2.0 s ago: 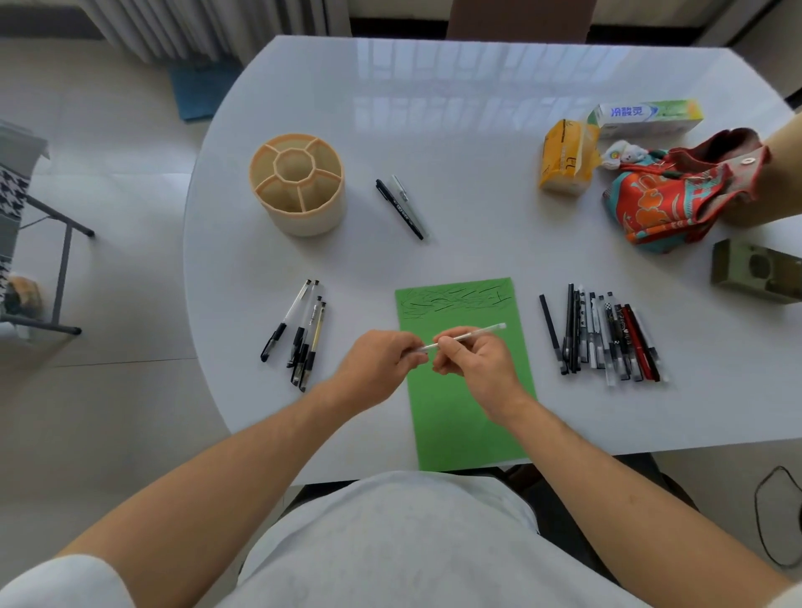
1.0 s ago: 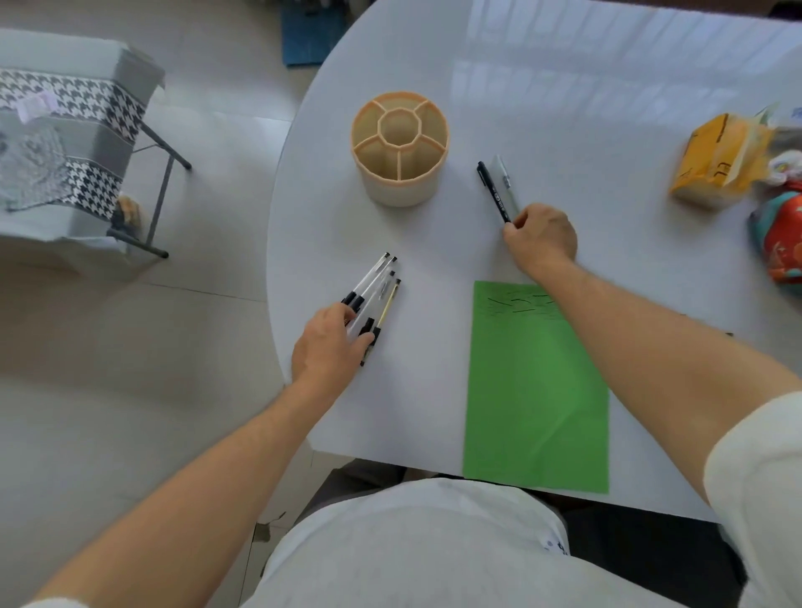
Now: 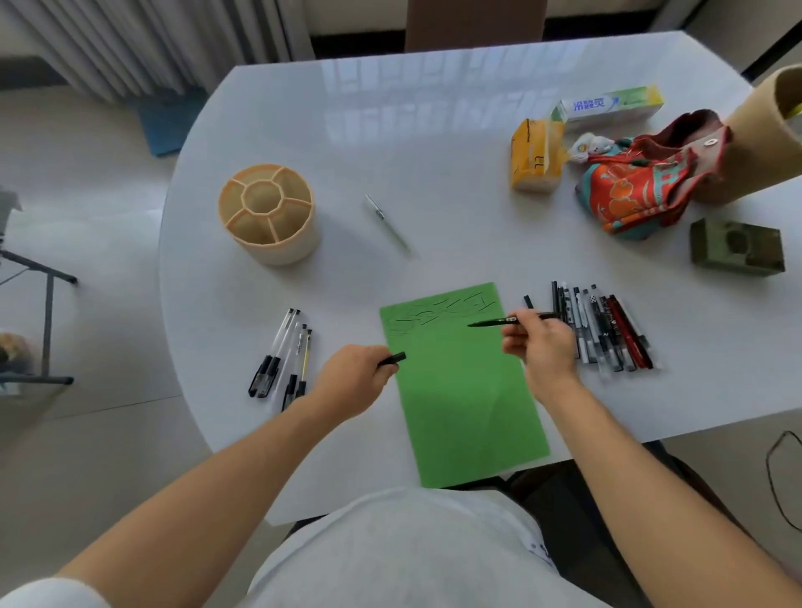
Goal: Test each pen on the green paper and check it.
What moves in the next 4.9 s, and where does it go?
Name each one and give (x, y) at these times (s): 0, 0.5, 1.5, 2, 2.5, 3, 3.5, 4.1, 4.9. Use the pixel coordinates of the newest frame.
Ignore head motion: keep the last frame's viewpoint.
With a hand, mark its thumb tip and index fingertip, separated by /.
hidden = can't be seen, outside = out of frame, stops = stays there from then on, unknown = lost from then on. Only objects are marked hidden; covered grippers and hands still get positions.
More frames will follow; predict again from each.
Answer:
black pen: (514, 321) (495, 307) (459, 356) (464, 347) (544, 317) stops
light grey pen: (387, 223) (387, 223) (387, 223) (387, 223) (387, 223) (389, 223) (444, 309) (467, 367) (474, 312)
left hand: (392, 361)/(384, 373) (406, 377)/(407, 373) (427, 366)/(423, 372) (445, 370)/(436, 375) (406, 380)/(410, 367) (393, 379)/(408, 376) (397, 370)/(401, 357) (436, 381)/(434, 390) (411, 381)/(407, 380)
right hand: (516, 314)/(508, 320) (493, 306)/(489, 302) (466, 351)/(461, 353) (469, 334)/(463, 345) (532, 318)/(530, 309) (400, 243)/(406, 237) (468, 318)/(470, 312) (456, 365)/(449, 374) (459, 314)/(455, 313)

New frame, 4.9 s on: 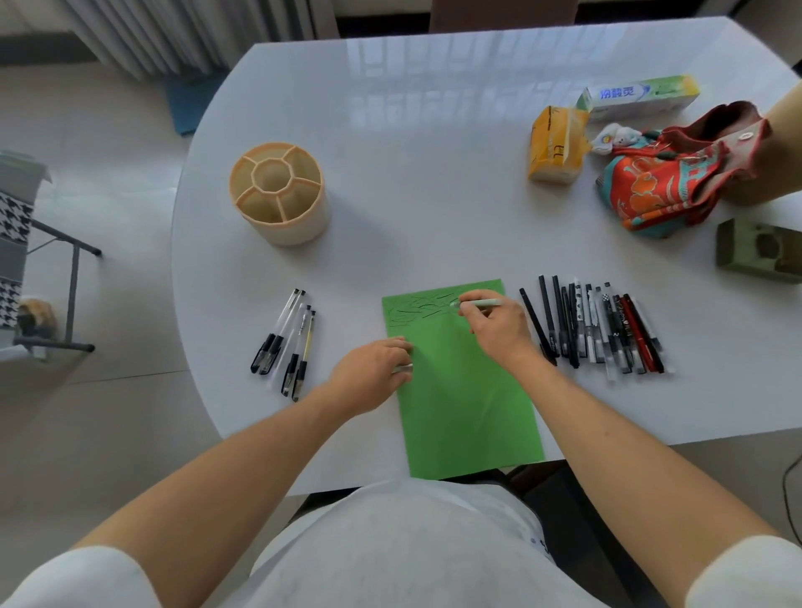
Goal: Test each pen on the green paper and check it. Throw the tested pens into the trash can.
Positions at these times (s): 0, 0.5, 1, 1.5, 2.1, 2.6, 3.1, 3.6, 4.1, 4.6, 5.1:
light grey pen: (479, 303) (496, 306) (471, 348) (487, 339) (539, 310) (536, 326) (536, 326) (536, 326) hidden hidden hidden
bunch of clear pens with black caps: (286, 342) (286, 342) (286, 342) (286, 342) (292, 329) (290, 336) (276, 403) outside outside outside outside
left hand: (410, 368)/(407, 367) (416, 359)/(411, 357) (430, 362)/(424, 363) (456, 365)/(452, 354) (331, 357)/(310, 331) (299, 358)/(285, 338) (279, 403)/(274, 405) outside outside outside outside
right hand: (464, 304)/(459, 303) (483, 311)/(482, 309) (453, 352)/(452, 352) (482, 333)/(479, 338) (540, 319)/(546, 312) (465, 399)/(464, 383) (437, 422)/(429, 416) (341, 474)/(336, 479) (193, 549)/(194, 550) (103, 517)/(105, 521) outside

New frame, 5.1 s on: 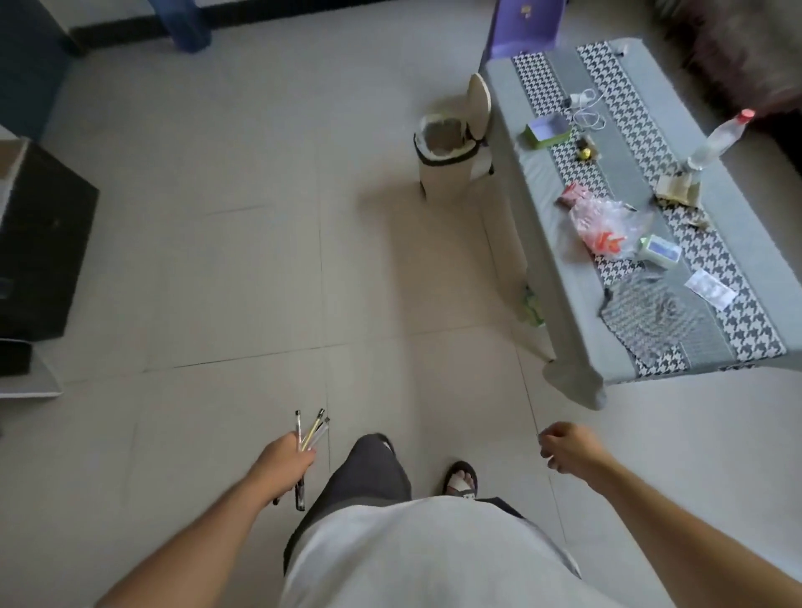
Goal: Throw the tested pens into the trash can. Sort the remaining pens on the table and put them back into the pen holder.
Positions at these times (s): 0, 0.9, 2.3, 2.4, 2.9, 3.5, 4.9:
bunch of clear pens with black caps: (302, 451) (352, 173) (444, 86) (447, 87) hidden hidden hidden
left hand: (309, 452)/(304, 460) (356, 177)/(350, 180) (445, 85)/(440, 89) (444, 87)/(435, 91) (425, 65)/(427, 68) (421, 56)/(420, 54) (507, 470)/(499, 466)
right hand: (551, 445)/(544, 451) (525, 218)/(521, 221) (511, 82)/(507, 78) (517, 88)/(512, 84) (511, 74)/(508, 73) (434, 166)/(433, 159) (259, 495)/(262, 484)

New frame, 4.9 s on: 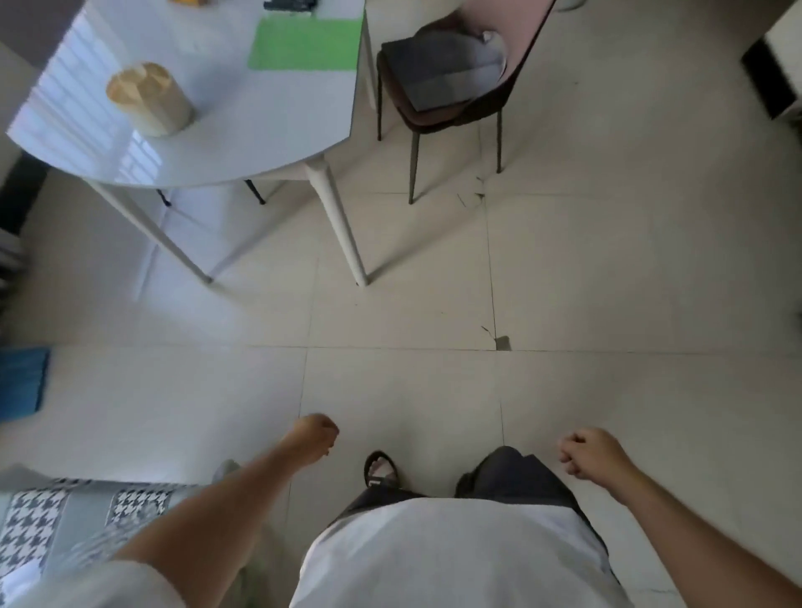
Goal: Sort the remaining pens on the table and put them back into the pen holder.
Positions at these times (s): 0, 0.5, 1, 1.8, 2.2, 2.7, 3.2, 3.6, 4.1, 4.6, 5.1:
round beige pen holder: (148, 99) (148, 99) (148, 99) (148, 99) (148, 99) (144, 98) (226, 85) (256, 83) (267, 75) (271, 69) (271, 69)
bunch of light grey pens: hidden hidden hidden hidden hidden hidden hidden hidden (293, 8) (290, 14) outside
left hand: (327, 438)/(334, 441) (412, 299)/(420, 302) (402, 230)/(408, 232) (310, 108)/(314, 103) (213, 76)/(217, 92) (160, 98)/(164, 113) (238, 93)/(233, 102) (269, 91)/(262, 100) (278, 82)/(270, 90) (280, 78)/(269, 85) (280, 78)/(270, 84)
right hand: (570, 452)/(569, 462) (611, 311)/(610, 315) (566, 192)/(565, 190) (364, 53)/(362, 57) (300, 40)/(299, 43) (287, 34)/(287, 36) (289, 2)/(291, 5) (288, 18)/(296, 18) outside outside outside

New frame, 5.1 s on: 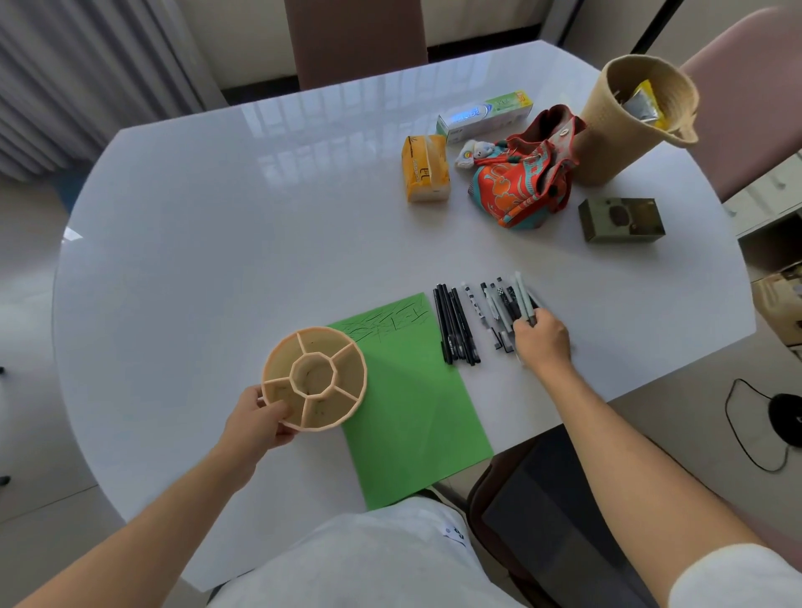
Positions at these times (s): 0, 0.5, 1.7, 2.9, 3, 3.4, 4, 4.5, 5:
bunch of light grey pens: (525, 305) (511, 308) (431, 349) (362, 352) stops
bunch of black pens: hidden hidden (454, 309) (454, 309) (454, 309) (464, 307) (479, 309) (466, 302) (378, 304)
left hand: (286, 411)/(282, 393) (286, 412)/(282, 395) (289, 412)/(287, 395) (289, 403)/(289, 391) (288, 403)/(289, 392) (288, 405)/(291, 394) (289, 405)/(290, 394) (290, 396)/(291, 386) (292, 373)/(292, 367)
right hand: (521, 324)/(522, 331) (509, 324)/(514, 329) (419, 345)/(404, 341) (454, 327)/(451, 323) (455, 324)/(454, 324) (451, 325)/(460, 332) (483, 315)/(486, 323) (455, 301)/(458, 314) (365, 300)/(353, 295)

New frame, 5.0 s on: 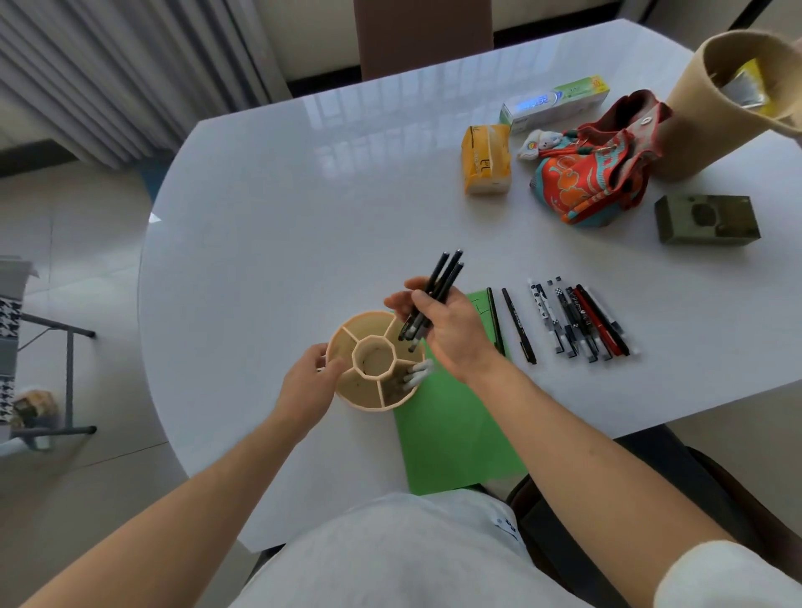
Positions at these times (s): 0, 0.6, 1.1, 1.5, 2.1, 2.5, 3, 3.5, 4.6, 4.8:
bunch of black pens: (431, 297) (412, 342) stops
bunch of slim black pens: (508, 323) (508, 323) (510, 314) (579, 313) (609, 313) (574, 311) (459, 271) (417, 307) (408, 341) (408, 341)
left hand: (343, 359)/(343, 353) (332, 346)/(343, 354) (329, 349)/(342, 359) (330, 348)/(343, 358) (332, 344)/(344, 356) (332, 345)/(344, 358) (340, 360)/(348, 345) (336, 349)/(349, 339) stops
right hand: (418, 293)/(407, 287) (491, 311)/(495, 304) (514, 331)/(518, 320) (572, 315)/(573, 322) (592, 315)/(606, 318) (559, 299)/(556, 307) (453, 255)/(447, 249) (406, 297)/(395, 286) (553, 324)/(555, 322) (540, 327)/(549, 331)

